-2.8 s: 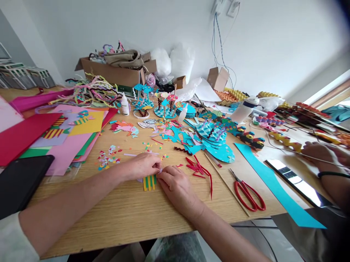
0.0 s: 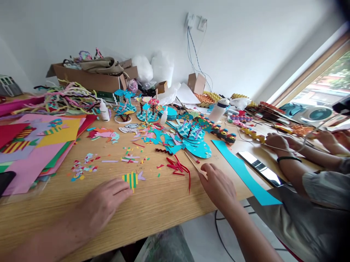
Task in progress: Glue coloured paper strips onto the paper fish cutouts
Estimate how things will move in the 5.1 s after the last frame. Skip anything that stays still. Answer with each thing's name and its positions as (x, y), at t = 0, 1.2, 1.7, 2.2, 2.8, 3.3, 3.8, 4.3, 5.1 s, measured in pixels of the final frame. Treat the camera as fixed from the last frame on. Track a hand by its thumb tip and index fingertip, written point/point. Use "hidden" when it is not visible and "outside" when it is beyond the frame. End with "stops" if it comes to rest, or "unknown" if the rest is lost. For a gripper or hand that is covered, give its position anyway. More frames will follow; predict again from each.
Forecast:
yellow and green striped paper fish: (131, 180) (124, 186) (128, 181) stops
long wooden stick: (198, 171) (164, 232) (149, 146) (143, 150) (141, 150) (145, 150) stops
left hand: (117, 195)/(135, 195) (152, 205)/(154, 208) (122, 195)/(136, 188) (130, 197)/(138, 182) stops
right hand: (201, 172)/(200, 172) (162, 226)/(150, 220) (142, 152)/(140, 161) (137, 160)/(137, 169) (135, 161)/(136, 168) (138, 157)/(138, 165) stops

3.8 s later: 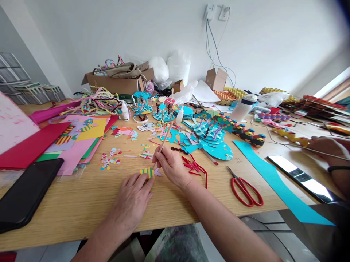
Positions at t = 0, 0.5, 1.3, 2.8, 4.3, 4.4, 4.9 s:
long wooden stick: (162, 146) (162, 146) (163, 145) (161, 146) (177, 149) (178, 152) (174, 153)
left hand: (147, 190)/(155, 180) (147, 190)/(155, 180) (146, 190)/(155, 180) (147, 190)/(155, 181) (151, 165)/(155, 174) stops
right hand: (156, 154)/(155, 161) (156, 154)/(155, 161) (156, 153)/(155, 161) (156, 153)/(155, 161) (167, 156)/(163, 164) (168, 157)/(163, 166) (162, 162)/(158, 170)

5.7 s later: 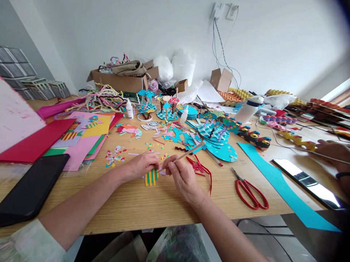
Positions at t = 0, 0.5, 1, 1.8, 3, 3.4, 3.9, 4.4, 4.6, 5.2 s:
long wooden stick: (182, 156) (181, 156) (187, 153) (182, 154) (175, 147) (174, 146) (173, 145) (173, 145) (173, 148) (256, 200)
left hand: (158, 166)/(159, 172) (158, 164)/(158, 172) (154, 157)/(158, 164) (151, 185)/(158, 182) (150, 187)/(159, 180) (151, 186)/(159, 179) (150, 186)/(159, 179) (150, 187)/(159, 179) (149, 186)/(159, 179) (139, 185)/(153, 181)
right hand: (168, 163)/(164, 170) (168, 163)/(163, 170) (174, 158)/(169, 166) (170, 159)/(165, 167) (167, 153)/(164, 162) (166, 152)/(163, 161) (165, 151)/(162, 160) (166, 151)/(163, 159) (166, 152)/(163, 161) (230, 176)/(217, 173)

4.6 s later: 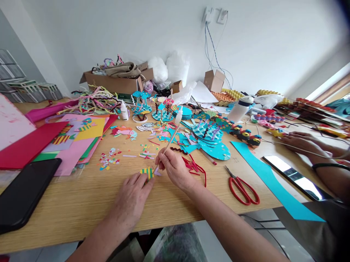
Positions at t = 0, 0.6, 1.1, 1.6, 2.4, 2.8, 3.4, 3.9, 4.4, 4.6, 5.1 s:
yellow and green striped paper fish: (147, 173) (147, 176) (147, 177) (147, 177) (147, 177) (147, 177) (147, 176) (150, 175) (155, 172) (154, 173) (147, 177)
long wooden stick: (167, 148) (245, 196) (220, 169) (216, 171) (226, 179) stops
left hand: (145, 188)/(155, 180) (134, 187)/(148, 182) (121, 173)/(126, 173) (127, 178)/(134, 178) (129, 174)/(133, 170) (136, 171)/(137, 167) (137, 173)/(141, 167) (145, 169)/(146, 164) (148, 164)/(148, 162) (149, 166)/(148, 164) (139, 172)/(139, 169)
right hand: (161, 153)/(158, 161) (222, 174)/(210, 171) (224, 174)/(214, 171) (215, 169)/(207, 168) (163, 167)/(161, 171) (164, 166)/(161, 171) (164, 167)/(161, 170) (165, 166)/(161, 169) (165, 160)/(158, 159) (163, 167)/(158, 164) (151, 174)/(155, 173)

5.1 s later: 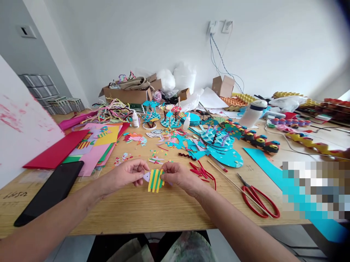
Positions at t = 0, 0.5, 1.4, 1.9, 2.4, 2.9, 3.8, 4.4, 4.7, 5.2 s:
yellow and green striped paper fish: (156, 180) (151, 178) (151, 178) (152, 176) (154, 178) (154, 182) (152, 190) stops
left hand: (149, 175)/(149, 172) (138, 170)/(138, 175) (147, 169)/(147, 174) (153, 173)/(151, 174) (152, 175)/(154, 177) (148, 176)/(148, 177) (141, 158)/(143, 159) (136, 154)/(140, 154) stops
right hand: (160, 178)/(163, 177) (155, 176)/(156, 175) (157, 176)/(157, 176) (156, 171)/(157, 169) (154, 169)/(155, 169) (155, 173)/(156, 173) (167, 148)/(165, 151) (157, 152)/(155, 152) (156, 152)/(155, 152) (159, 151)/(156, 151)

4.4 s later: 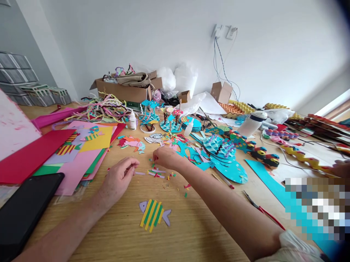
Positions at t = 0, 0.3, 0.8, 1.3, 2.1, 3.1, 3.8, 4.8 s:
left hand: (135, 167)/(139, 166) (135, 169)/(139, 169) (135, 169)/(139, 169) (133, 169)/(139, 170) (168, 180)/(173, 185) (157, 178)/(160, 181) (167, 186)/(171, 188) (167, 189)/(171, 191)
right hand: (157, 162)/(155, 161) (155, 162)/(154, 161) (159, 160)/(155, 160) (158, 161)/(155, 161) (176, 167)/(171, 167) (193, 190)/(188, 190) (192, 188)/(191, 189) (192, 187)/(188, 188)

